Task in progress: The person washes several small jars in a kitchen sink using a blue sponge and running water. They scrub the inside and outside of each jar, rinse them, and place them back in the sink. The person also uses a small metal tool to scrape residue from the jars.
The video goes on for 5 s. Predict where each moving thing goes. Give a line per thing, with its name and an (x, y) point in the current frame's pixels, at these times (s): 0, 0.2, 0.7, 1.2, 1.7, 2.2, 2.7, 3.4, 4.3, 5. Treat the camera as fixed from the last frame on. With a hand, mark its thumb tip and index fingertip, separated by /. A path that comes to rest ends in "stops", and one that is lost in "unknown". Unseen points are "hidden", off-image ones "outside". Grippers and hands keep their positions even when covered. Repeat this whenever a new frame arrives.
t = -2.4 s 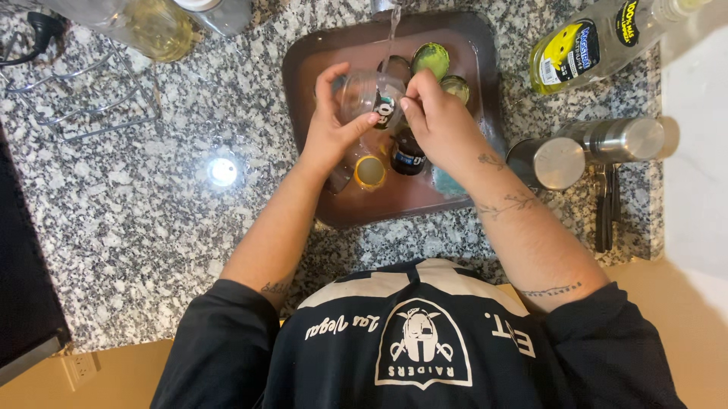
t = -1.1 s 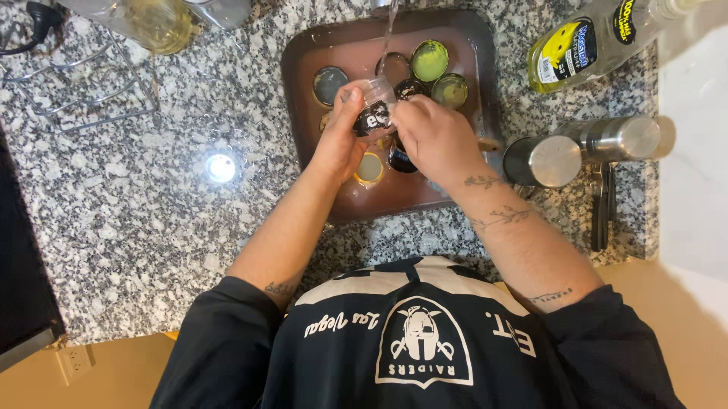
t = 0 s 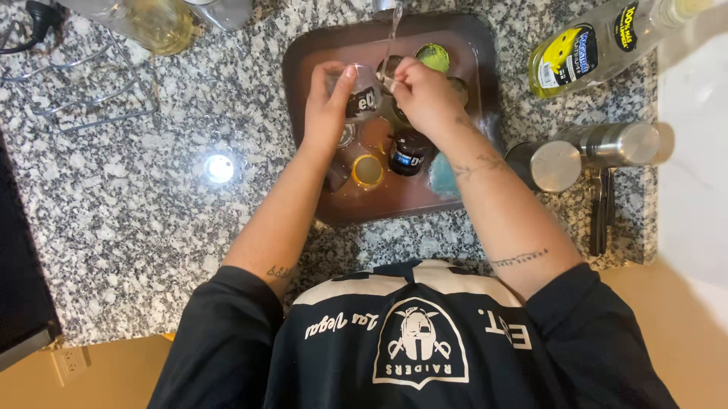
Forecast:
clear plastic jar with black label: (358, 93) (353, 97) (372, 101) (375, 112) (379, 118) (383, 118) (381, 116) (381, 118) (380, 114) (379, 113)
small metal knife with wooden handle: (390, 83) (381, 81) hidden hidden hidden hidden hidden (439, 126) hidden hidden
left hand: (349, 71)/(345, 70) (345, 74)/(338, 75) (355, 70)/(374, 84) (361, 81)/(381, 97) (369, 84)/(379, 94) (369, 85)/(378, 95) (365, 81)/(375, 95) (367, 86)/(369, 91) (376, 85)/(368, 87) (364, 88)/(361, 88)
right hand: (398, 83)/(395, 83) (383, 80)/(386, 90) (393, 87)/(400, 93) (397, 100)/(405, 108) (395, 110)/(404, 111) (398, 106)/(405, 115) (398, 103)/(402, 114) (393, 115)/(397, 114) stops

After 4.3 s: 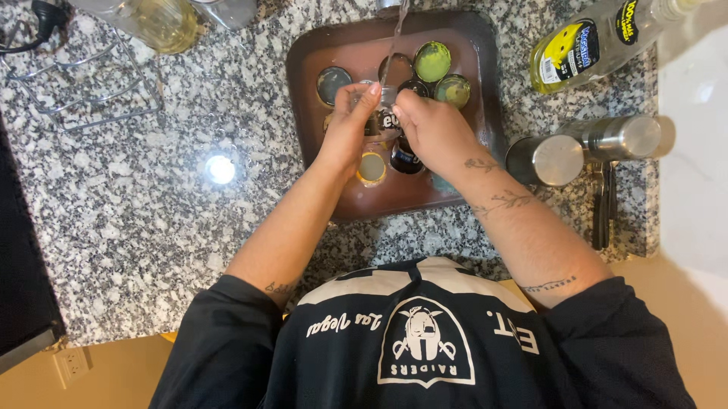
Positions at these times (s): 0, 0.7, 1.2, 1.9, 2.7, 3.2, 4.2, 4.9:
left hand: (377, 84)/(368, 86) (365, 86)/(361, 87) (361, 88)/(363, 88) (371, 95)/(367, 83) (369, 89)/(366, 79) (366, 96)/(365, 84) (371, 103)/(372, 100) (372, 92)/(366, 80)
right hand: (395, 112)/(401, 115) (392, 112)/(400, 117) (396, 106)/(404, 116) (400, 117)/(398, 117) (402, 98)/(408, 112) (407, 99)/(409, 115) (403, 125)/(402, 123) (406, 104)/(410, 116)

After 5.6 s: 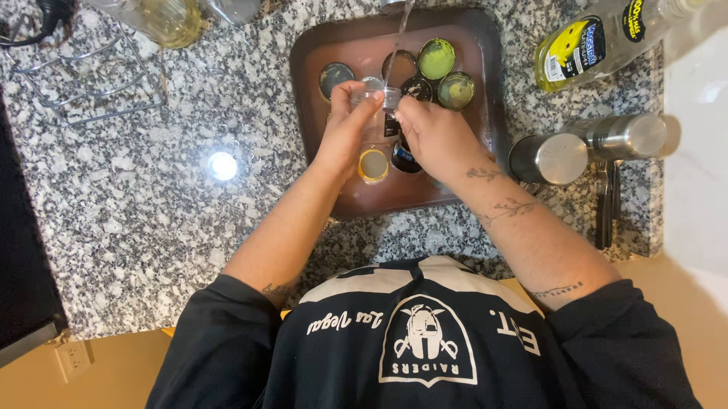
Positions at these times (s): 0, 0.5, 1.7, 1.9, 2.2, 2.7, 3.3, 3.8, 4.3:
clear plastic jar with black label: (381, 115) (386, 115) (388, 109) (385, 109) (389, 106) (387, 108) (385, 127) (377, 132) (378, 122)
left hand: (378, 90)/(361, 82) (378, 85)/(369, 85) (376, 85)/(366, 79) (380, 87)/(367, 85) (385, 78)/(373, 82) (387, 82)/(379, 82) (370, 121)/(371, 98) (369, 112)/(367, 113) (378, 113)/(367, 93)
right hand: (398, 118)/(404, 120) (404, 111)/(409, 110) (408, 109)/(411, 110) (412, 117)/(419, 117) (412, 104)/(420, 104) (409, 112)/(412, 113) (420, 116)/(421, 119) (407, 132)/(413, 132) (407, 124)/(411, 128)

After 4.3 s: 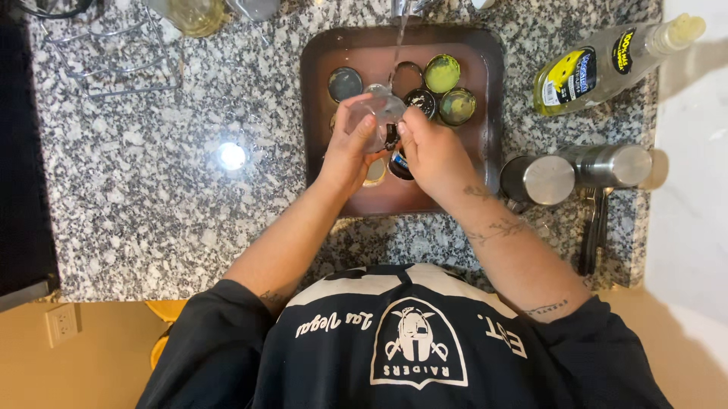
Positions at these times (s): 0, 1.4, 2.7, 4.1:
clear plastic jar with black label: (374, 123) (389, 152) (386, 151) (384, 148)
left hand: (374, 113)/(368, 95) (384, 120)/(403, 149) (384, 123)/(391, 122) (369, 104)/(384, 113)
right hand: (402, 128)/(405, 132) (412, 149)/(410, 146) (408, 144)/(426, 154) (408, 141)/(419, 147)

